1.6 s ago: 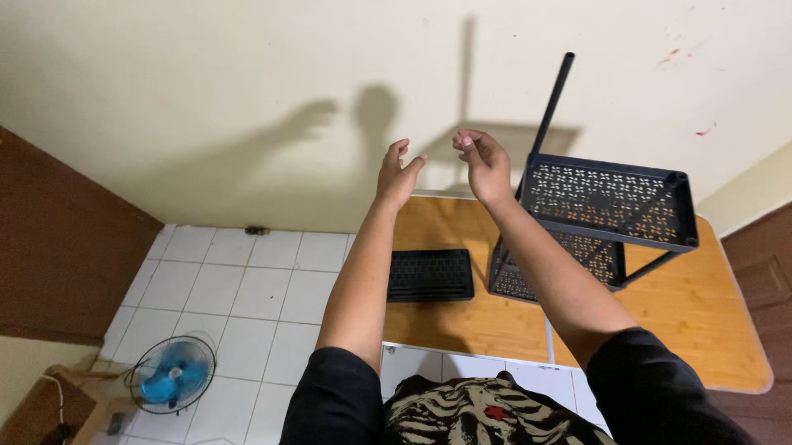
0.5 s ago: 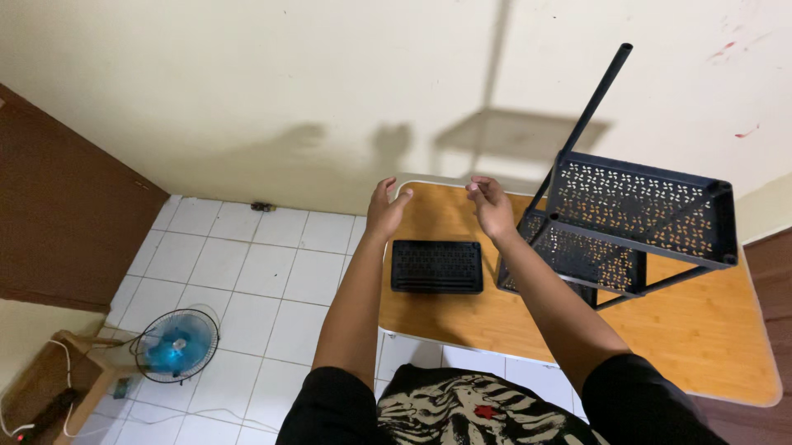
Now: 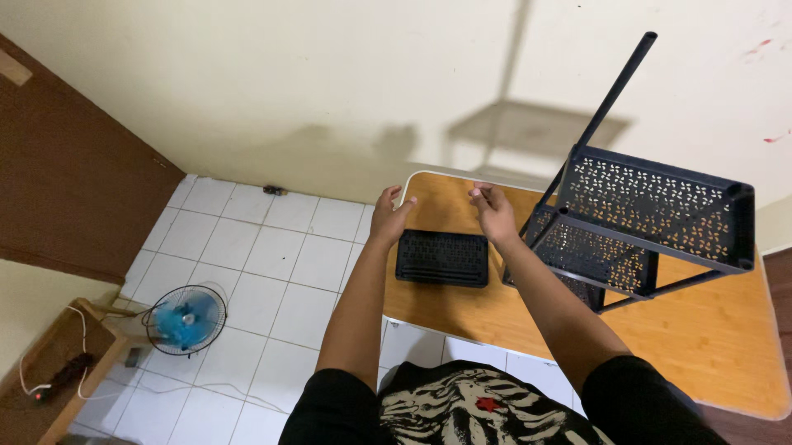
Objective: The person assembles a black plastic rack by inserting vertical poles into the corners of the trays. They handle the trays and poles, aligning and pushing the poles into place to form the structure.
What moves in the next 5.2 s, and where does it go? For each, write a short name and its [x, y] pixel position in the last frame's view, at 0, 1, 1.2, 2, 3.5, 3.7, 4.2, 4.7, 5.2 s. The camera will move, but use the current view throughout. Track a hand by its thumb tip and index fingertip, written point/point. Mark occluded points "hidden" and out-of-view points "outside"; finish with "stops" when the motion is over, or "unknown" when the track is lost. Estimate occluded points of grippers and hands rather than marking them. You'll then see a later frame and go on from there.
black plastic pole: hidden hidden hidden [430, 237] [439, 127] [440, 114] [469, 108] [519, 95] [546, 94]
black tiered plastic rack: [627, 229] [627, 229] [627, 229] [627, 229] [627, 229] [627, 229] [627, 229] [627, 229] [617, 184]
left hand: [414, 199]/[398, 186] [408, 217]/[406, 203] [411, 221]/[409, 208] [404, 237]/[406, 233] [418, 123]/[415, 118] [422, 105]/[420, 101] [473, 105]/[474, 98] [526, 100]/[528, 92] [555, 93]/[556, 81]
right hand: [475, 191]/[476, 186] [454, 206]/[458, 198] [450, 209]/[454, 200] [450, 242]/[448, 231] [473, 138]/[472, 137] [474, 130]/[472, 127] [497, 137]/[497, 132] [530, 135]/[533, 130] [538, 139]/[550, 116]

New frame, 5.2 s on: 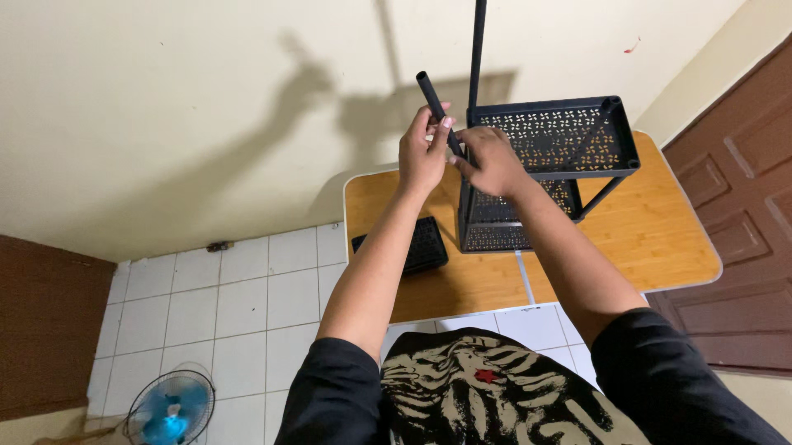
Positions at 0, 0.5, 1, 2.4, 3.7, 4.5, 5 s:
black plastic pole: [442, 119] [421, 127] [423, 125] [425, 117] stops
black tiered plastic rack: [541, 161] [520, 171] [521, 174] [520, 178] stops
left hand: [449, 119]/[446, 105] [429, 125]/[425, 110] [430, 123]/[424, 107] [458, 99]/[433, 119] [421, 96]/[433, 92] [449, 89]/[427, 119] [444, 81]/[433, 117]
right hand: [452, 162]/[455, 135] [441, 188]/[441, 153] [437, 178]/[440, 148] [434, 164]/[434, 157] [438, 169]/[428, 164] [434, 162]/[429, 159] [425, 163]/[423, 153]

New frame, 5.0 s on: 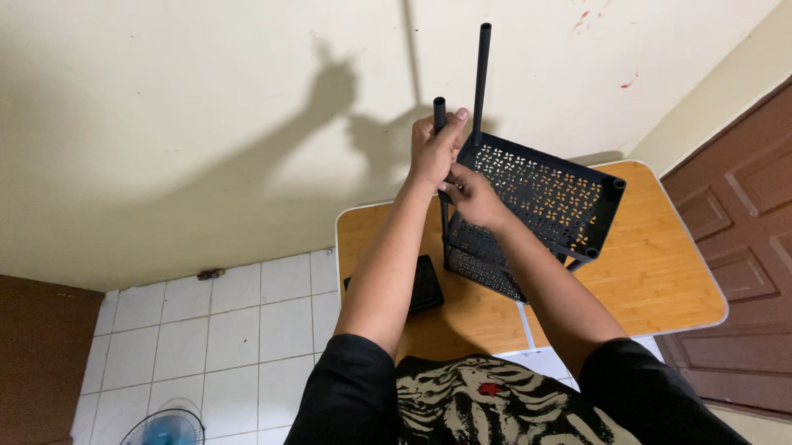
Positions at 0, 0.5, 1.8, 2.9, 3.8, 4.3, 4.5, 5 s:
left hand: [463, 113]/[451, 145] [458, 119]/[453, 119] [469, 124]/[446, 149] [449, 113]/[444, 117] [460, 127]/[445, 150] [438, 120]/[446, 120] [438, 119]/[447, 120] [459, 119]/[444, 137]
right hand: [440, 188]/[438, 178] [451, 188]/[447, 176] [439, 189]/[436, 180] [445, 182]/[437, 180] [434, 186]/[429, 177] [449, 179]/[439, 158] [449, 177]/[438, 164] [449, 182]/[436, 181]

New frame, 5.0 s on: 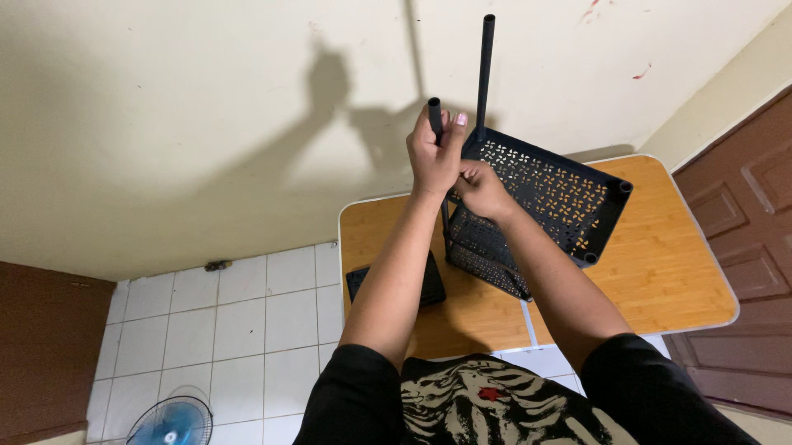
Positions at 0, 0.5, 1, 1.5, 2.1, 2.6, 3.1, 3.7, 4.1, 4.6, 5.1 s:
left hand: [462, 116]/[447, 134] [463, 123]/[445, 138] [474, 122]/[465, 121] [469, 124]/[463, 123] [471, 122]/[463, 123] [471, 116]/[450, 132] [457, 114]/[456, 104] [466, 124]/[446, 141] [468, 124]/[445, 143] [444, 114]/[452, 123] [445, 116]/[455, 126]

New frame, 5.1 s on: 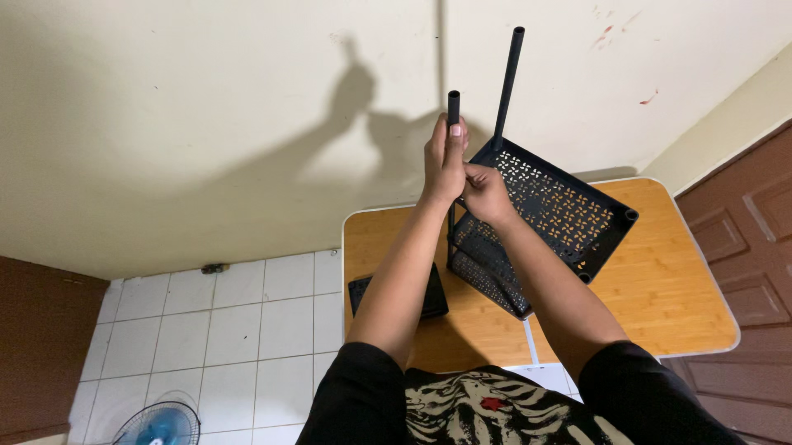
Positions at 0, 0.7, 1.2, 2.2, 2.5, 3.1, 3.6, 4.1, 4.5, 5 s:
left hand: [457, 125]/[465, 135] [469, 133]/[454, 150] [444, 126]/[451, 121] [475, 126]/[458, 147] [476, 119]/[456, 148] [440, 121]/[453, 128] [463, 116]/[447, 147] [440, 121]/[451, 133] [441, 117]/[449, 123] [474, 114]/[454, 145]

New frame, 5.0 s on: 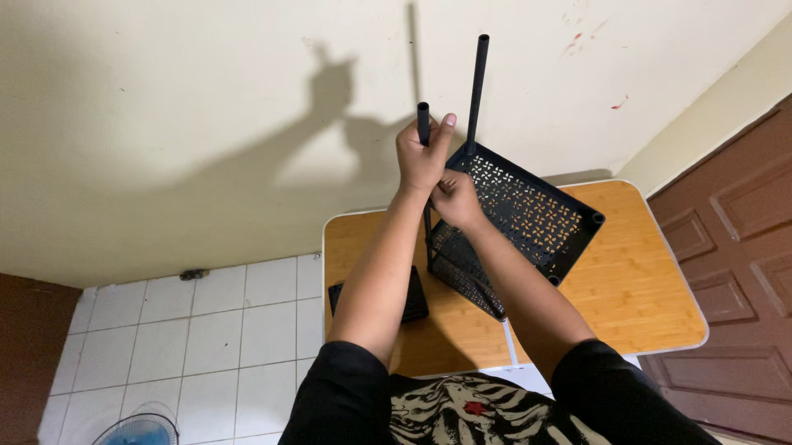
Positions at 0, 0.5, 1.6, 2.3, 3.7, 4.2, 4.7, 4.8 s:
left hand: [452, 118]/[434, 148] [423, 123]/[427, 117] [457, 120]/[439, 148] [436, 121]/[439, 119] [432, 123]/[434, 113] [449, 123]/[439, 133] [451, 115]/[441, 141] [449, 115]/[439, 136]

